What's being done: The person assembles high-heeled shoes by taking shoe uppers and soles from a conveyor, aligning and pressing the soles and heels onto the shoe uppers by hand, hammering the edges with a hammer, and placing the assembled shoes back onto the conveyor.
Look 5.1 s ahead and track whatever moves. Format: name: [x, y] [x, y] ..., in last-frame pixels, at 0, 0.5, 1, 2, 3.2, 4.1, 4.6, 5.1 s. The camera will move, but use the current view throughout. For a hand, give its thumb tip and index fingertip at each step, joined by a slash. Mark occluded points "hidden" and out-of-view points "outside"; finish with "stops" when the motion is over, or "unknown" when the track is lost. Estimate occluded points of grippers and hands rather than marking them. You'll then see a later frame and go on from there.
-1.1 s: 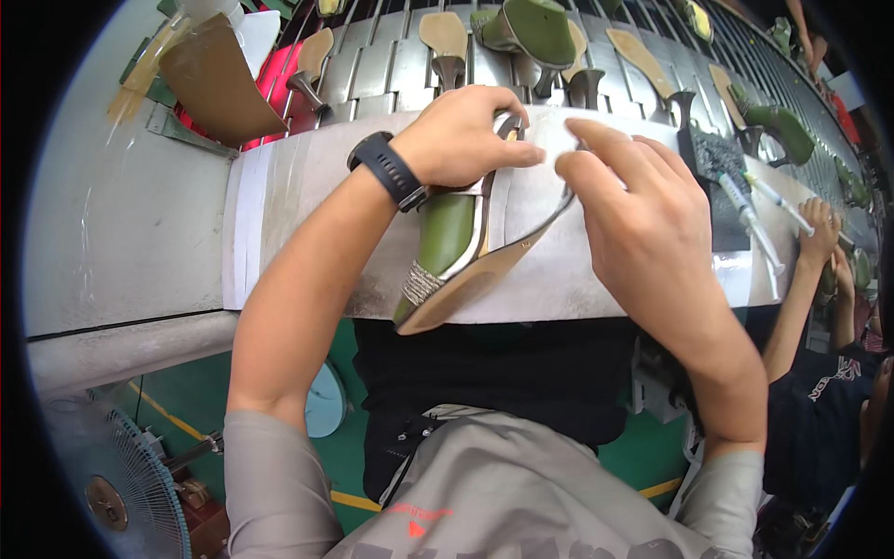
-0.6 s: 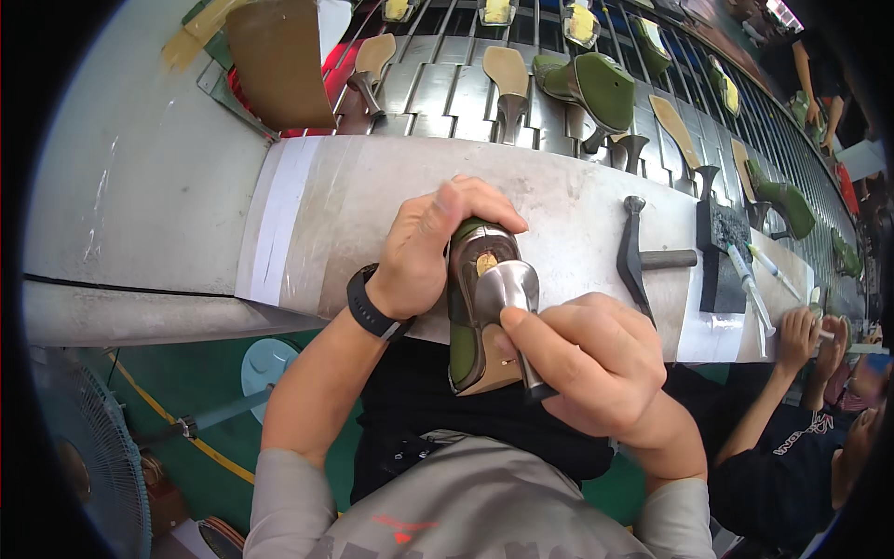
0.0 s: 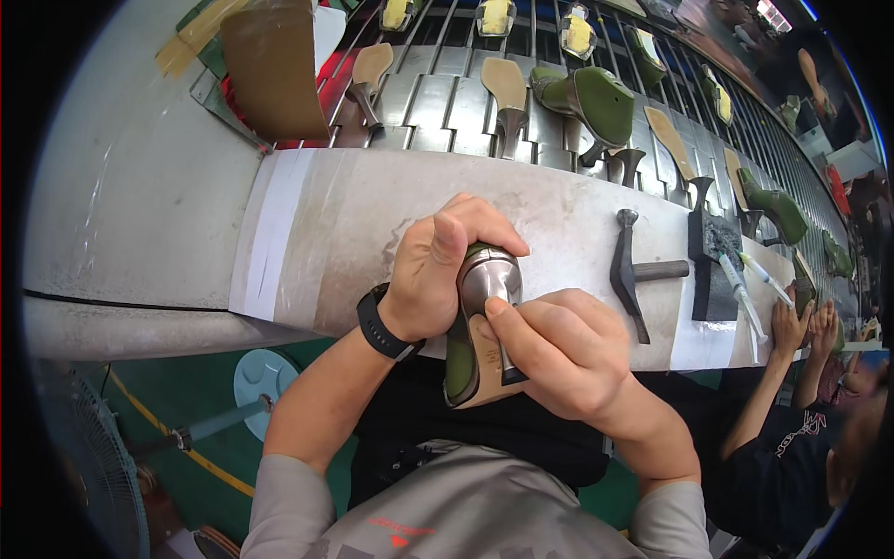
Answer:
green shoe upper on a last: [462, 324] [487, 270] [487, 275] [502, 281] [489, 255] [481, 267] [515, 265] [516, 267]
tan sole with metallic high heel: [490, 340] [526, 272] [532, 267] [544, 266] [512, 287] [478, 317] [503, 303] [503, 303]
left hand: [440, 216]/[515, 252] [529, 154]/[541, 163] [541, 157]/[548, 167] [546, 154]/[545, 170] [465, 313]/[434, 244] [500, 334]/[491, 277] [483, 325]/[516, 256] [489, 323]/[513, 255]
right hand: [500, 323]/[498, 297] [515, 233]/[540, 180] [554, 144]/[530, 140] [533, 259]/[563, 261] [513, 292]/[529, 228] [494, 313]/[502, 250] [515, 306]/[524, 238] [522, 300]/[516, 245]

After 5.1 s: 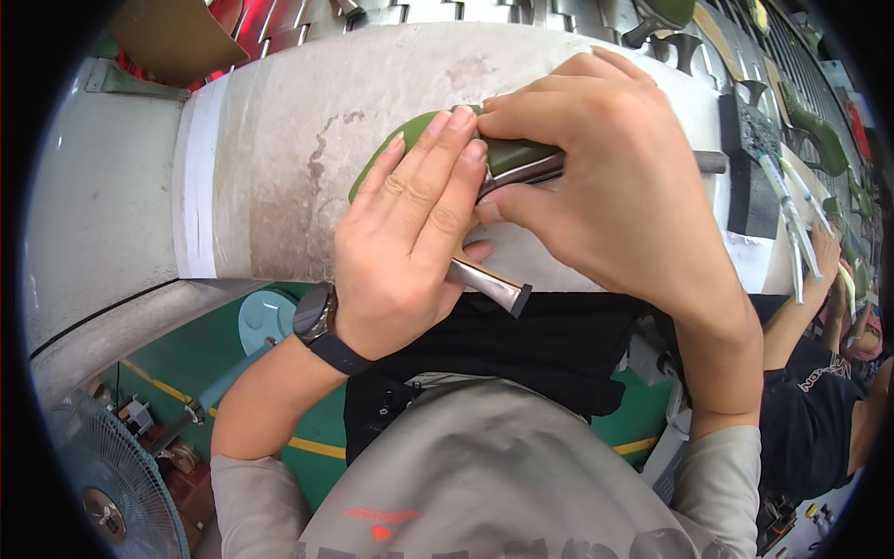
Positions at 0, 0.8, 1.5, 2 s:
green shoe upper on a last: [496, 154] [497, 149] [539, 152] [546, 163]
tan sole with metallic high heel: [482, 207] [528, 184] [576, 178] [571, 192]
dark cobbler's hammer: [701, 162] [701, 162] [775, 173] [722, 207]
left hand: [470, 235]/[486, 135] [499, 189]/[501, 82] [553, 187]/[592, 54] [544, 195]/[583, 54]
right hand: [510, 200]/[492, 122] [601, 155]/[627, 80] [779, 173]/[716, 111] [647, 197]/[650, 145]

